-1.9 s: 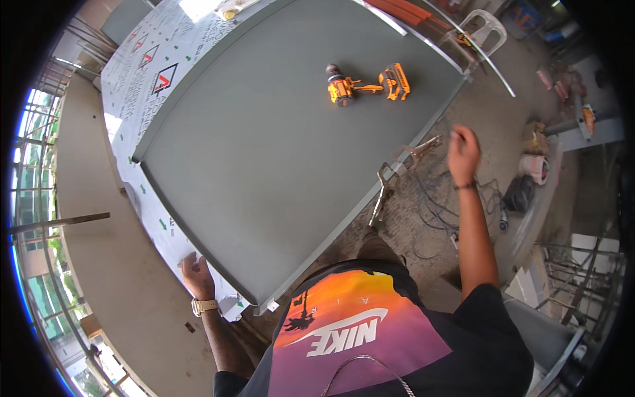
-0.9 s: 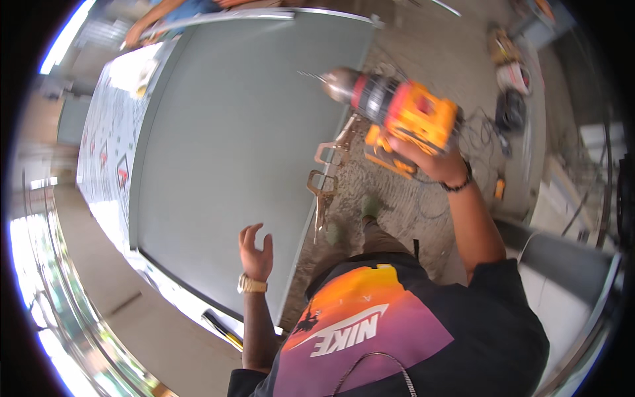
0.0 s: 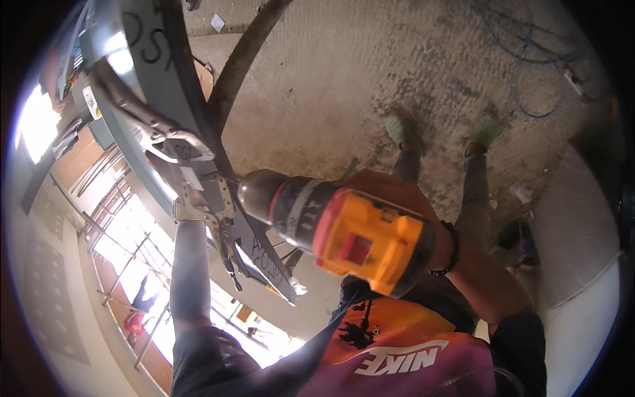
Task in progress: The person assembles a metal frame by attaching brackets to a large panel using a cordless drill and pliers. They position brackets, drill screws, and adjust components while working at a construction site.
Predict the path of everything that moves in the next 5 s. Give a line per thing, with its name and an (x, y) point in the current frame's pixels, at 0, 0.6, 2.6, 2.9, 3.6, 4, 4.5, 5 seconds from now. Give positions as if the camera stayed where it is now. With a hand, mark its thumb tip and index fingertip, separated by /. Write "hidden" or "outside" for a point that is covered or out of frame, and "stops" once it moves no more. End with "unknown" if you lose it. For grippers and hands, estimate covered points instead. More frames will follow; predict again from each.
orange cordless drill: (342, 226) (320, 215) (310, 213) (317, 198) (323, 188) (342, 184) (379, 170) (389, 172)
left hand: (171, 157)/(162, 149) (168, 172)/(156, 161) (171, 163)/(158, 150) (179, 153)/(166, 138) (184, 148)/(168, 135) (179, 149)/(165, 134) stops
right hand: (349, 270)/(334, 209) (344, 250)/(312, 195) (329, 244)/(290, 178) (335, 237)/(300, 177) (335, 224)/(304, 165) (343, 202)/(321, 152) (367, 186)/(353, 144) (371, 179)/(365, 143)

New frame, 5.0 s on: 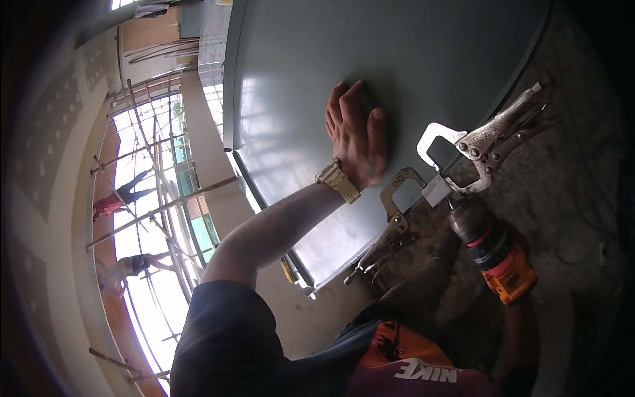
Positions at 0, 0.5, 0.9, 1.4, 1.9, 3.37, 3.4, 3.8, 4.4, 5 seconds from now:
orange cordless drill: (493, 251) (498, 251) (499, 253) (500, 253) (502, 252) (521, 328) (524, 332) (516, 373) (296, 330) (258, 248)
left hand: (379, 113)/(358, 83) (382, 109)/(359, 79) (381, 110)/(359, 81) (379, 109)/(360, 79) (380, 110)/(361, 79) (373, 96)/(354, 72) (363, 95)/(348, 75) (387, 355)/(420, 330) (250, 316)/(264, 296) (244, 234)/(244, 228)
right hand: (479, 248)/(486, 220) (487, 246)/(493, 220) (488, 247)/(493, 224) (489, 248)/(495, 227) (488, 251)/(493, 231) (503, 349)/(515, 343) (502, 355)/(518, 348) (469, 396)/(488, 396) (311, 356)/(285, 336) (431, 340)/(445, 314)

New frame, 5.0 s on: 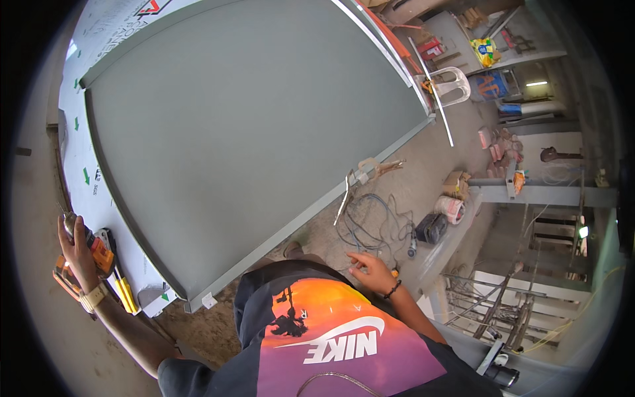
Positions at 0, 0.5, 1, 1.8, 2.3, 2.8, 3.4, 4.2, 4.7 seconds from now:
orange cordless drill: (83, 256) (91, 236) (72, 226) (87, 211) (85, 229) stops
silver locking C-clamp pliers: (379, 169) (379, 169) (379, 169) (379, 169) (379, 169) (380, 167) (380, 169) (421, 142) (371, 103)
left hand: (76, 221)/(66, 214) (86, 204)/(68, 198) (51, 203)/(57, 222) (81, 177)/(71, 193) (66, 190)/(58, 207) (329, 215)/(320, 198) (355, 183)/(351, 181) (354, 186)/(347, 172) (346, 217)/(340, 208)
right hand: (351, 272)/(350, 254) (369, 275)/(368, 266) (395, 256)/(392, 248) (374, 265)/(375, 255) (401, 189)/(405, 183) (395, 166)/(389, 170) (387, 168)/(384, 173) (417, 158)/(410, 157) (370, 126)/(364, 120)

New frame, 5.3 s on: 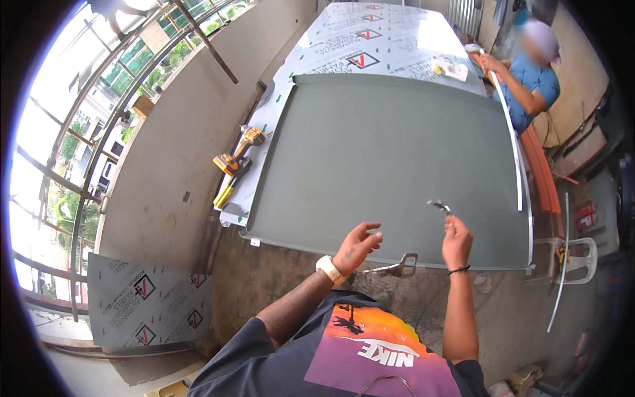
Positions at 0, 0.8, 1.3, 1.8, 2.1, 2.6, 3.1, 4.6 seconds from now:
silver locking C-clamp pliers: (440, 207) (235, 182) (242, 175) hidden hidden hidden hidden hidden
left hand: (375, 234)/(376, 229) (232, 185)/(223, 178) (285, 169)/(277, 151) (458, 278)/(476, 261) (508, 329)/(523, 320) (548, 341)/(553, 339) (547, 336)/(547, 333) (579, 307)/(576, 303)
right hand: (451, 227)/(446, 220) (342, 260)/(341, 251) (388, 289)/(389, 282) (452, 341)/(453, 334) (489, 372)/(491, 368) (418, 387)/(412, 388) (487, 380)/(483, 380) (565, 361)/(563, 363)

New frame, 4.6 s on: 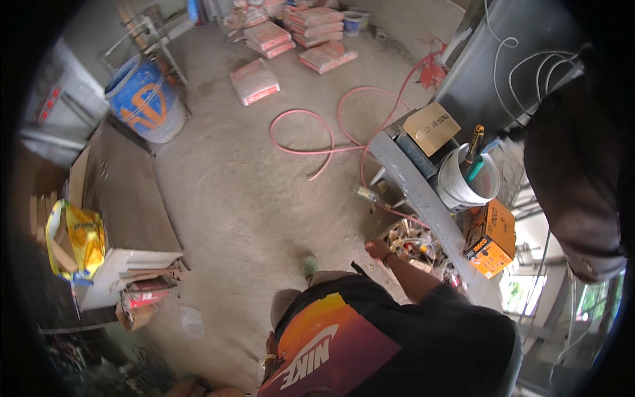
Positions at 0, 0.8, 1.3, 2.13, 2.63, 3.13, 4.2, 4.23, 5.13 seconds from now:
wooden router bit set box: (432, 128) (436, 153) (377, 143) (331, 100) (336, 103) (327, 90) (313, 92) (311, 93) (331, 93)
blue-framed sunglasses: hidden hidden (422, 136) (422, 136) (424, 138) (406, 102) (349, 97) (347, 99) (372, 84)
left hand: (286, 334)/(284, 336) (234, 157)/(234, 154) (382, 92)/(386, 100) (362, 73)/(363, 83) (371, 77)/(372, 86) (370, 62)/(374, 83) (356, 70)/(361, 85) (354, 71)/(360, 84) (375, 63)/(377, 78)
right hand: (365, 251)/(369, 252) (432, 145)/(437, 148) (396, 121)/(411, 126) (396, 142)/(399, 142) (416, 141)/(424, 147) (399, 109)/(408, 110) (417, 156)/(416, 158) (417, 158)/(415, 159) (419, 164)/(423, 168)

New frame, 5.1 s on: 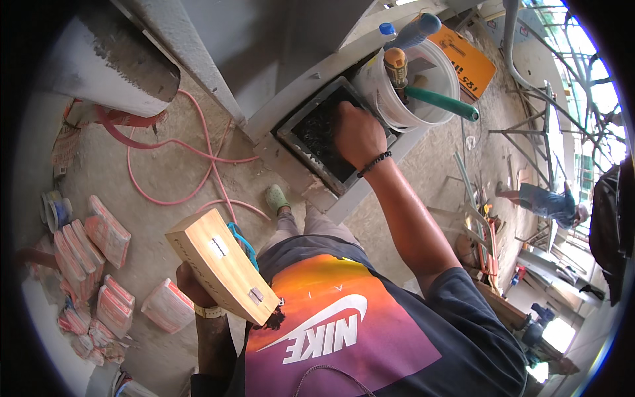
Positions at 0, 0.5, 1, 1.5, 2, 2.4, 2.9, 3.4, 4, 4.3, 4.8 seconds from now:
wooden router bit set box: (222, 266) (223, 268) (228, 263) (233, 261) (236, 258) (232, 254) (240, 251) (235, 255) (236, 248) (240, 243) (263, 295)
blue-framed sunglasses: (243, 243) (243, 245) (247, 237) (260, 246) hidden hidden hidden hidden hidden hidden hidden
small metal rivets: hidden hidden hidden hidden hidden (388, 135) hidden hidden (336, 127) (372, 175) hidden
left hand: (190, 249)/(208, 225) (188, 251)/(213, 225) (194, 257)/(213, 232) (200, 258)/(215, 237) (199, 257)/(217, 231) (195, 252)/(213, 228) (197, 249)/(224, 226) (194, 256)/(217, 238) (195, 253)/(217, 232) (201, 249)/(224, 229) (237, 318)/(240, 295)
right hand: (343, 127)/(343, 118) (346, 135)/(340, 129) (367, 125)/(368, 134) (332, 135)/(331, 135) (330, 134)/(331, 129) (398, 131)/(383, 129) (344, 139)/(346, 142) (348, 133)/(354, 135) (350, 129)/(349, 121) (379, 184)/(374, 179) (324, 147)/(338, 148)

